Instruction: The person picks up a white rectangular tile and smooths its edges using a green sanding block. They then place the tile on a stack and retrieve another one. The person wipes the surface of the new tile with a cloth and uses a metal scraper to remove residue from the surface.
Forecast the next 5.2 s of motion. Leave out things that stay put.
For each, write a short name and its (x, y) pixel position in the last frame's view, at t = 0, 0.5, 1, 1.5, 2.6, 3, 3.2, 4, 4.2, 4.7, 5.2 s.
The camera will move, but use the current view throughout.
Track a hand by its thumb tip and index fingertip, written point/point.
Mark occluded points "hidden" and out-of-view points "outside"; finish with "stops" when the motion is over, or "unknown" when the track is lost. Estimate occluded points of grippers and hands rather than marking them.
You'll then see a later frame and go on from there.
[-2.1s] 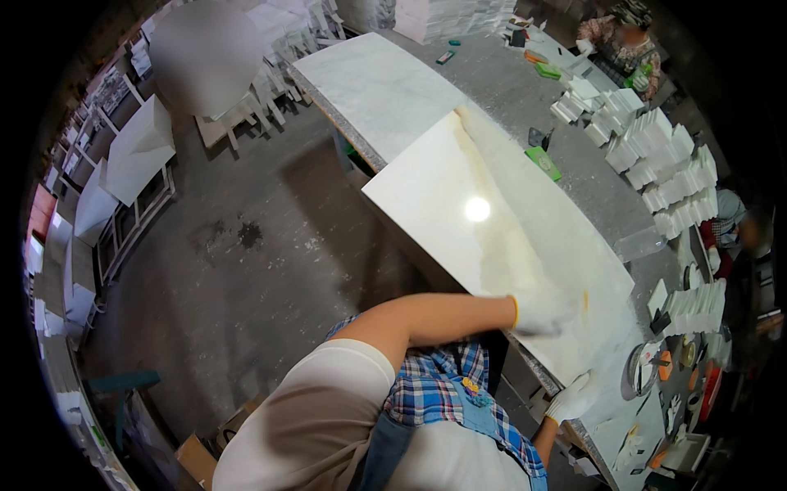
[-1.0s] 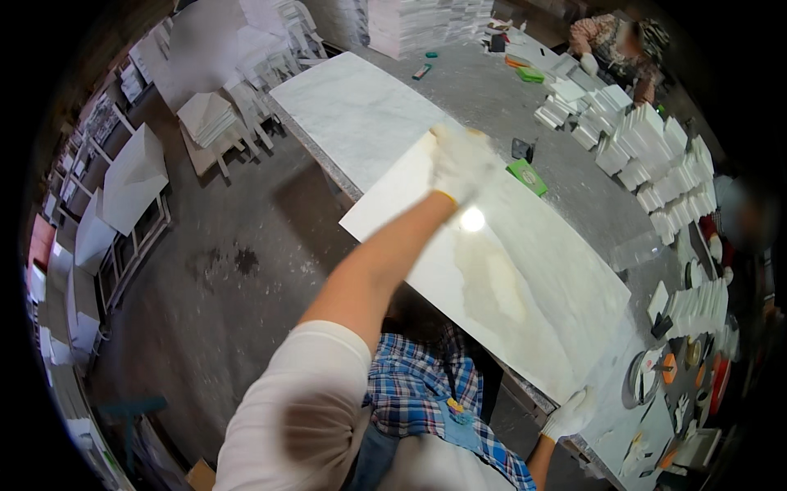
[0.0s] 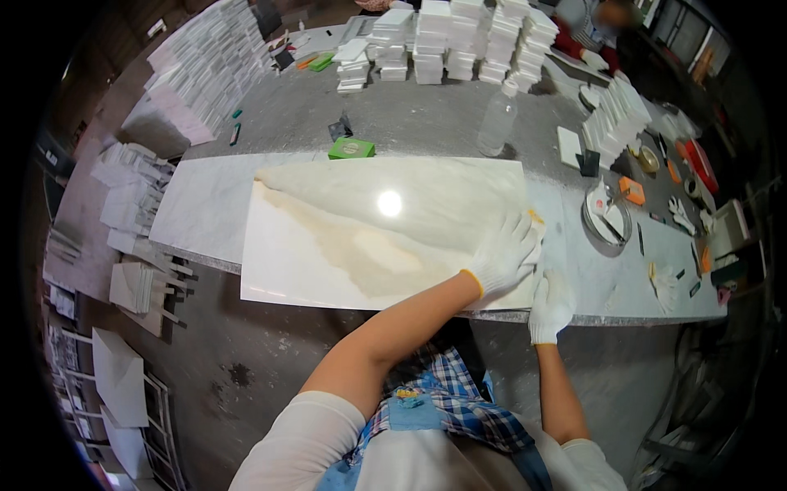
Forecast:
large white marble tile with beige vein: (389, 230) (386, 233) (394, 231) (397, 235) (424, 237) (421, 233) (418, 235) (382, 238) (366, 236) (357, 239) (352, 240)
white glove-like wiping cloth with yellow trim: (525, 237) (477, 279) (311, 266) (261, 267) (269, 260) (267, 258) (266, 260) stops
left hand: (534, 263)/(532, 234) (479, 315)/(481, 281) (332, 282)/(314, 260) (282, 270)/(268, 261) (273, 278)/(252, 253) (272, 276)/(252, 251) (271, 277)/(252, 250) (282, 277)/(257, 258) (286, 274)/(257, 253) stops
right hand: (544, 283)/(548, 272) (543, 279)/(547, 270) (544, 277)/(548, 269) (544, 277)/(548, 268) (550, 293)/(551, 275) (536, 294)/(541, 271) (511, 298)/(519, 270) (502, 297)/(515, 268) (502, 287)/(516, 259) (493, 290)/(511, 257) (493, 294)/(509, 263)

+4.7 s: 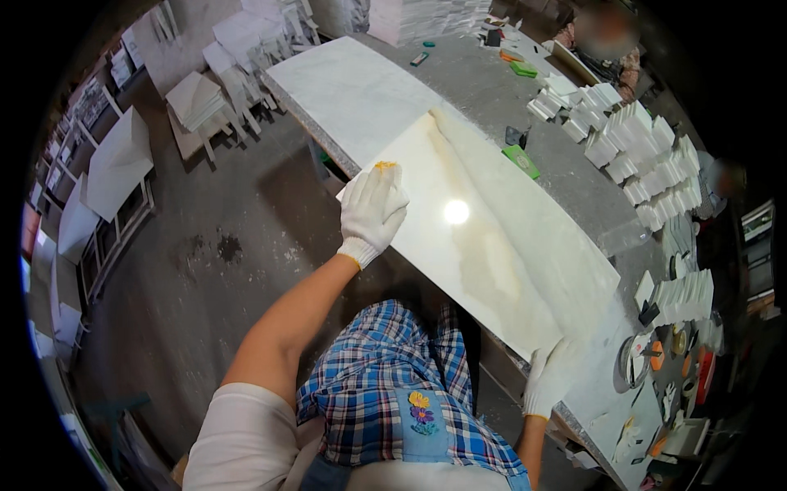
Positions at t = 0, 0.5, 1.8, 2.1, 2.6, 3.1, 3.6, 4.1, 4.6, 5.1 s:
large white marble tile with beige vein: (486, 236) (482, 233) (483, 236) (483, 237) (499, 240) (492, 245) (497, 249) (485, 248) (484, 253) (491, 254)
white glove-like wiping cloth with yellow trim: (389, 184) (386, 185) (388, 196) (494, 283) (569, 341) (600, 385) stops
left hand: (399, 208)/(391, 169) (402, 209)/(391, 169) (416, 224)/(397, 180) (498, 298)/(492, 266) (408, 226)/(396, 211) (365, 191)/(344, 188) (362, 203)/(338, 203) (355, 226)/(329, 229) (348, 221)/(332, 222) (340, 211)/(334, 219)
right hand: (538, 353)/(568, 339) (534, 357)/(562, 342) (514, 355)/(540, 341) (487, 330)/(517, 307) (552, 350)/(570, 338) (581, 374)/(598, 367) (572, 355)/(583, 350) (581, 352)/(591, 347) (583, 351)/(593, 346) (587, 360)/(587, 355)

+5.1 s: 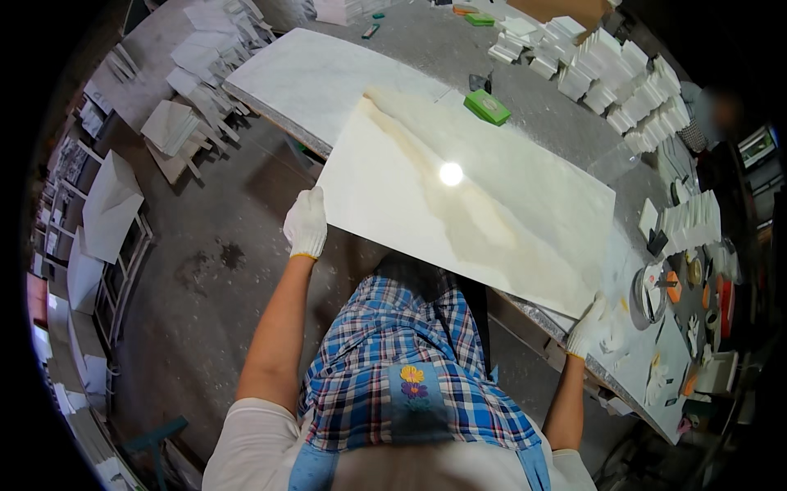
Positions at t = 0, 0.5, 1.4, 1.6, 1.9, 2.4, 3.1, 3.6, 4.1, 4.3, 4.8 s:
large white marble tile with beige vein: (473, 200) (473, 203) (465, 208) (465, 205) (465, 199) (467, 200) (468, 193) (473, 186) (473, 184) (473, 186) (481, 199)
left hand: (316, 189)/(314, 199) (361, 180)/(344, 167) (454, 171)/(434, 137) (479, 223)/(466, 179) (480, 282)/(480, 238) (342, 187)/(320, 179) (327, 162)/(325, 181) (328, 166)/(332, 188) (327, 166)/(333, 188) (326, 167)/(332, 188) (324, 176)/(321, 181)

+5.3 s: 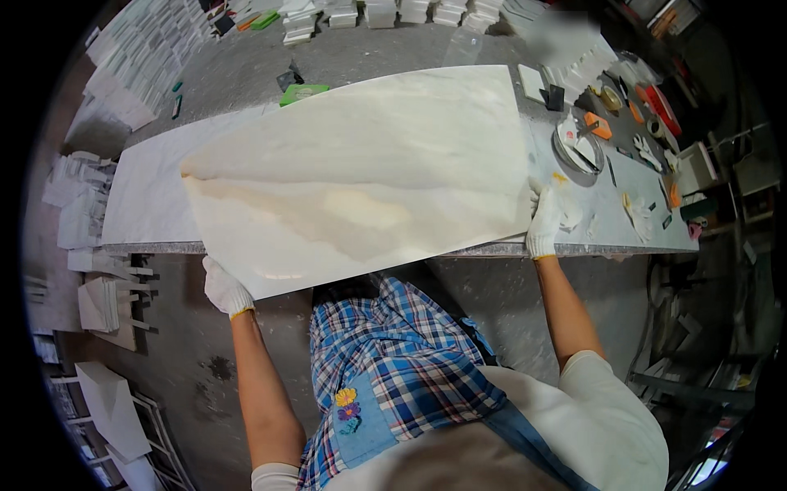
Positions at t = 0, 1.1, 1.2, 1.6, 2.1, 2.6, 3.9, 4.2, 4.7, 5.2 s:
large white marble tile with beige vein: (363, 180) (356, 180) (360, 177) (350, 172) (354, 180) (353, 188) (335, 190) (328, 191) (321, 190) (333, 190)
left hand: (216, 259)/(216, 261) (216, 256)/(224, 265) (215, 254)/(226, 264) (215, 255)/(234, 265) (205, 260)/(224, 265) (211, 254)/(228, 267) stops
right hand: (543, 185)/(531, 178) (543, 184)/(532, 175) (544, 183)/(532, 175) (545, 178)/(535, 171) (518, 189)/(523, 183) (522, 194)/(524, 188) (378, 199)/(374, 163) (266, 179)/(267, 130) (255, 142)/(266, 123) (253, 259)/(234, 219)

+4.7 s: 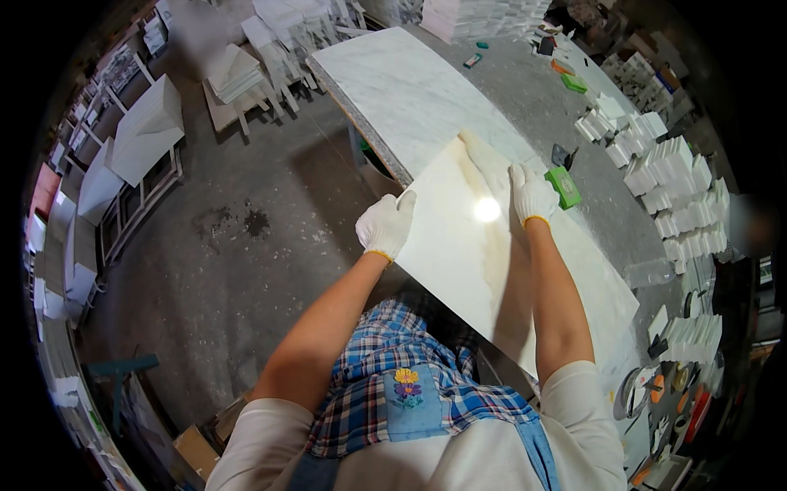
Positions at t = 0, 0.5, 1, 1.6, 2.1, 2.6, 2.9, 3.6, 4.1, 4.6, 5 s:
large white marble tile with beige vein: (514, 255) (518, 262) (517, 269) (515, 268) (527, 263) (530, 256) (529, 259) (532, 266) (531, 272) (532, 275) (520, 267)
left hand: (411, 195)/(395, 214) (408, 192)/(394, 212) (408, 191)/(394, 205) (399, 183)/(391, 203) (396, 190)/(394, 206) (400, 192)/(398, 207) (400, 193)/(399, 208) (397, 192)/(395, 205) (395, 189)/(392, 202) stops
right hand: (510, 170)/(523, 164) (430, 236)/(451, 198) (518, 286)/(548, 268) (601, 352)/(616, 352) (627, 350)/(623, 344) (630, 357)/(625, 350) (632, 360)/(629, 353) (630, 359)/(627, 353) (625, 359)/(623, 355) (624, 360)/(615, 359) (604, 330)/(629, 321)

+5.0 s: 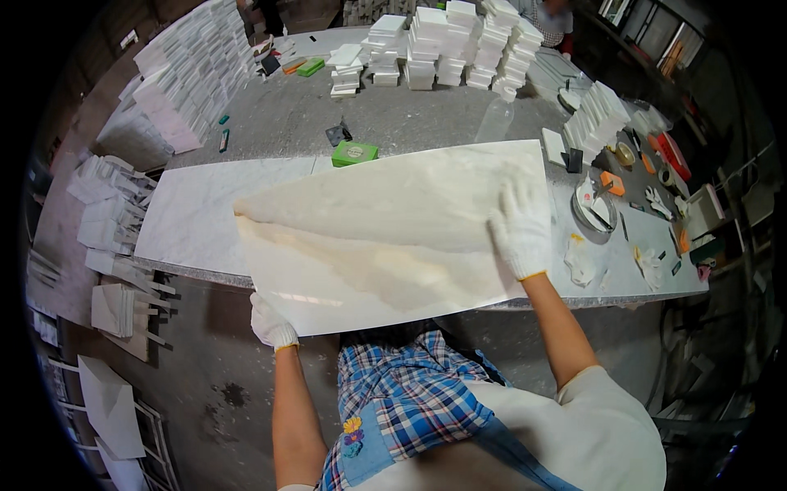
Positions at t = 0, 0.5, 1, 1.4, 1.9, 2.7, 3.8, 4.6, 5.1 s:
right hand: (495, 214)/(508, 182) (485, 187)/(503, 155) (447, 212)/(457, 172) (526, 195)/(542, 165) (520, 283)/(538, 251) (432, 305)/(436, 263) (543, 220)/(541, 216) (606, 222)/(610, 215) (604, 222)/(606, 221)

